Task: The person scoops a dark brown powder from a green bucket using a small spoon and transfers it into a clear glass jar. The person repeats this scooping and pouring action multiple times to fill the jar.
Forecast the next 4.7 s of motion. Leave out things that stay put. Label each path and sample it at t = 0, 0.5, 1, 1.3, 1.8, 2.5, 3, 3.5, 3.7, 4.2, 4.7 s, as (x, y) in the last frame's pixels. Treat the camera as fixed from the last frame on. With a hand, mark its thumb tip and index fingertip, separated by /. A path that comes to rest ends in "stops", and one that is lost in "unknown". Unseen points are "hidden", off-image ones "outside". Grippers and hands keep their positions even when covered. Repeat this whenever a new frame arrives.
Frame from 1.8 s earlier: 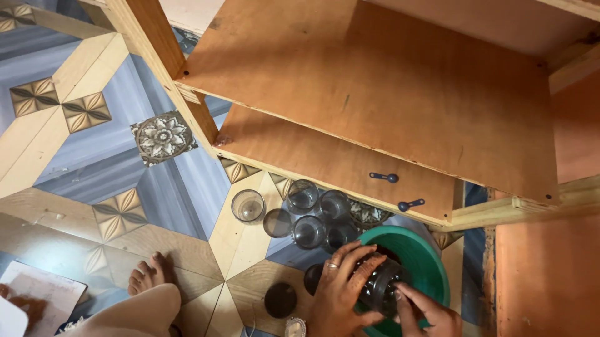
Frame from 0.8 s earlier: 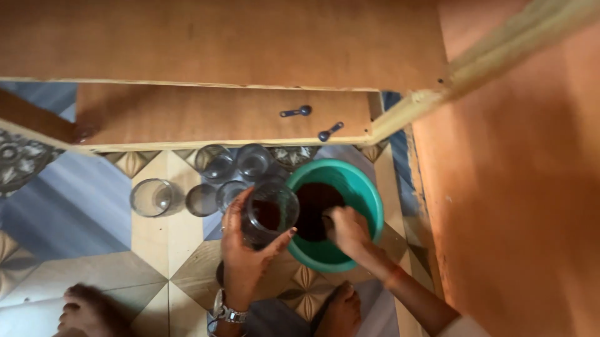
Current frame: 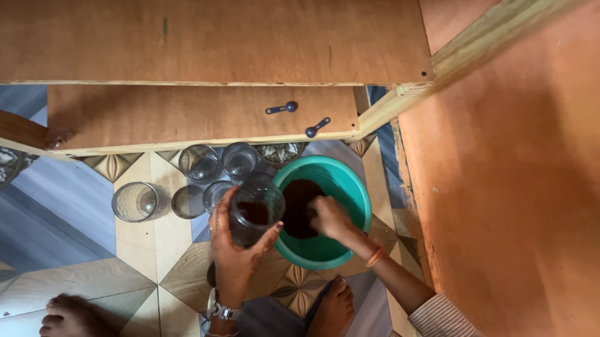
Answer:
clear textured glass jar: (255, 211) (257, 212) (257, 212) (258, 212) (258, 212) (257, 213) (259, 212) (261, 212) (261, 212) (261, 211) (266, 215)
small dark measuring spoon: hidden hidden hidden hidden hidden (329, 190) (325, 194) (321, 197) (315, 204) (300, 221) hidden
left hand: (278, 224)/(236, 188) (279, 228)/(239, 188) (278, 229)/(239, 188) (280, 230)/(242, 187) (280, 228)/(241, 187) (279, 229)/(241, 188) (281, 229)/(242, 188) (281, 230)/(243, 189) (282, 229)/(245, 187) (281, 229)/(245, 187) (285, 233)/(250, 190)
right hand: (314, 215)/(310, 207) (311, 220)/(309, 218) (310, 222)/(308, 224) (308, 222)/(302, 218) (308, 216)/(305, 207) (329, 207)/(326, 198) (312, 223)/(313, 228) (318, 201)/(315, 198) (324, 213)/(327, 216) (303, 215)/(300, 224) (309, 219)/(311, 226)

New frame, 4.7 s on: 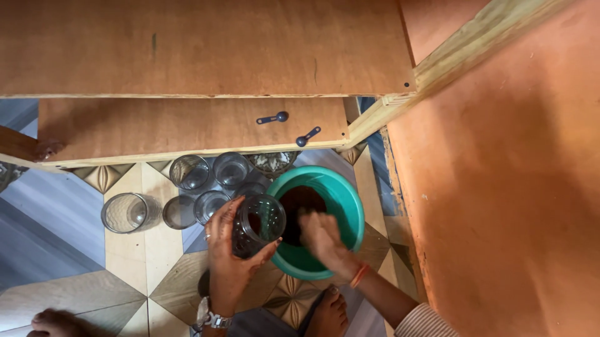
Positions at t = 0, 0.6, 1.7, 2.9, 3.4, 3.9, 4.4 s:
left hand: (277, 242)/(241, 199) (271, 238)/(231, 208) (268, 235)/(230, 211) (275, 239)/(231, 220) (281, 238)/(235, 216) (284, 239)/(239, 215) (280, 240)/(241, 214)
right hand: (301, 227)/(303, 234) (311, 229)/(313, 219) (315, 238)/(318, 241) (326, 201)/(322, 192) (312, 224)/(304, 217) (310, 227)/(308, 222) (318, 224)/(318, 222)

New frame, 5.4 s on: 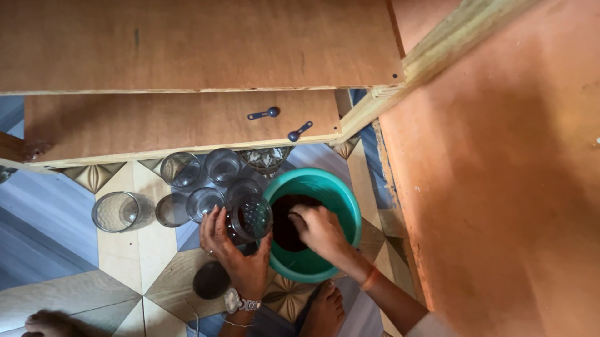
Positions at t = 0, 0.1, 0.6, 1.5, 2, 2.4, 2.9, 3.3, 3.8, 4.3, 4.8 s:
clear textured glass jar: (249, 219) (247, 221) (245, 219) (246, 220) (244, 214) (258, 226) (261, 237) (283, 224) (231, 213) (257, 232) (254, 225)
small dark measuring spoon: hidden hidden hidden (301, 226) (311, 218) (339, 207) (322, 209) (308, 235) (274, 209) (287, 236) (309, 210)
left hand: (268, 231)/(224, 209) (267, 230)/(223, 209) (266, 228)/(220, 206) (269, 232)/(220, 209) (265, 229)/(218, 202) (281, 241)/(234, 203) (286, 251)/(232, 210) (294, 245)/(258, 204) (252, 236)/(202, 198) (274, 247)/(224, 214) (277, 238)/(226, 210)
right hand: (297, 219)/(294, 213) (300, 223)/(301, 220) (304, 229)/(308, 231) (311, 225)/(304, 232) (326, 232)/(318, 223) (353, 220)/(344, 216) (344, 216)/(336, 209) (326, 237)/(321, 230) (299, 220)/(292, 209) (291, 239)/(288, 233) (311, 213)/(309, 208)

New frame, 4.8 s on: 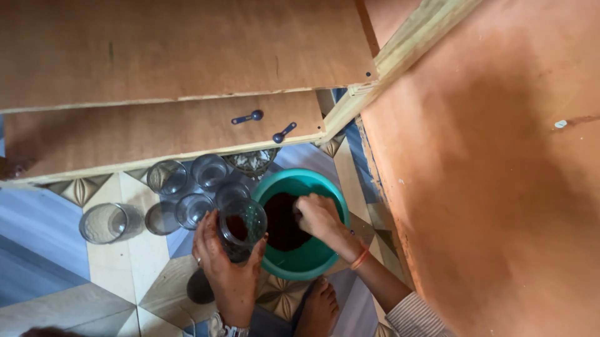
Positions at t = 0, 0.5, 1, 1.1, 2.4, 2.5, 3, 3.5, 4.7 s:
small dark measuring spoon: (297, 213) hidden hidden hidden (303, 208) (305, 207) (309, 205) (272, 234) (316, 205)
left hand: (264, 238)/(215, 211) (260, 242)/(214, 212) (260, 243)/(215, 211) (260, 243)/(215, 211) (249, 242)/(208, 207) (250, 243)/(209, 206) (249, 243)/(210, 206) (260, 250)/(224, 209) (268, 242)/(220, 205)
right hand: (299, 216)/(297, 211) (299, 230)/(303, 233) (297, 242)/(288, 236) (301, 236)/(292, 231) (316, 215)/(312, 207) (317, 215)/(313, 208) (318, 213)/(315, 206) (292, 238)/(288, 229) (321, 213)/(321, 208)

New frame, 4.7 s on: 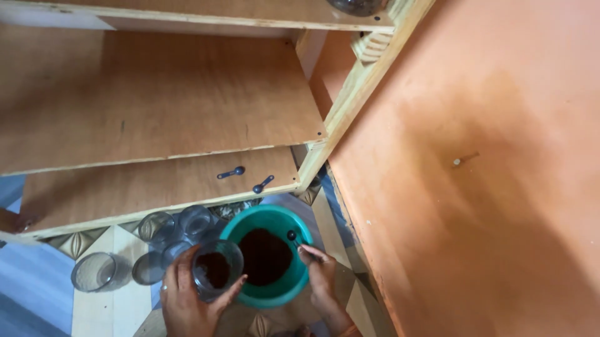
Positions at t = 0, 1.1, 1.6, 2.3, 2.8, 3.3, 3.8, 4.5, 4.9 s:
clear textured glass jar: (217, 269) (221, 221) (208, 257) (207, 287) (219, 293) (208, 285) (187, 264) (210, 255) (192, 249)
small dark measuring spoon: (296, 241) (287, 245) (279, 270) hidden hidden hidden (274, 251) (245, 248) (269, 263)
left hand: (242, 275)/(196, 244) (243, 238)/(220, 194) (216, 291)/(213, 224) (211, 319)/(216, 254) (213, 325)/(226, 255) (207, 320)/(219, 251) (187, 298)/(194, 234) (205, 288)/(222, 232) (196, 282)/(200, 222)
right hand: (301, 248)/(301, 243) (300, 252)/(295, 247) (283, 274)/(276, 269) (268, 264)/(266, 262) (268, 263)/(263, 265) (273, 260)/(265, 260) (278, 247)/(267, 250) (267, 248)/(260, 241) (269, 260)/(265, 254)

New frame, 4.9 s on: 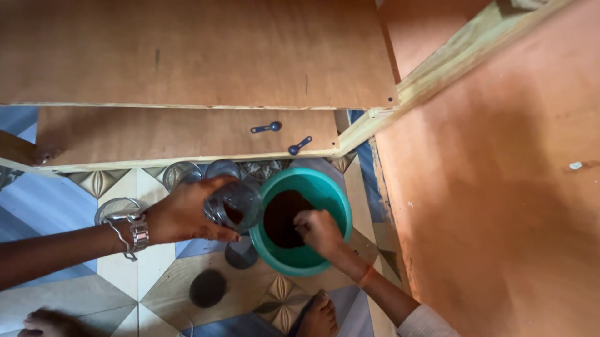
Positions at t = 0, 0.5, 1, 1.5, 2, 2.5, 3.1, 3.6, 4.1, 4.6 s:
clear textured glass jar: (233, 207) (238, 211) (237, 214) (247, 219) (233, 229) (236, 229) (237, 229) (244, 231) (245, 229) (242, 224)
small dark measuring spoon: (299, 227) (298, 226) (296, 223) (267, 239) (292, 242) (294, 249) (283, 244) (298, 220) (289, 226) (278, 233)
left hand: (238, 242)/(241, 179) (237, 246)/(242, 183) (235, 249)/(244, 186) (239, 254)/(260, 200) (222, 262)/(247, 212) (223, 262)/(248, 213) (228, 261)/(249, 218) (231, 261)/(255, 223) (237, 259)/(258, 224) (236, 257)/(254, 216)
right hand: (300, 225)/(296, 219) (287, 243)/(283, 235) (309, 218)/(306, 212) (285, 262)/(282, 248) (296, 245)/(293, 239) (291, 253)/(287, 248) (296, 239)/(295, 235) (325, 222)/(322, 216) (294, 223)/(294, 219) (283, 225)/(281, 223)

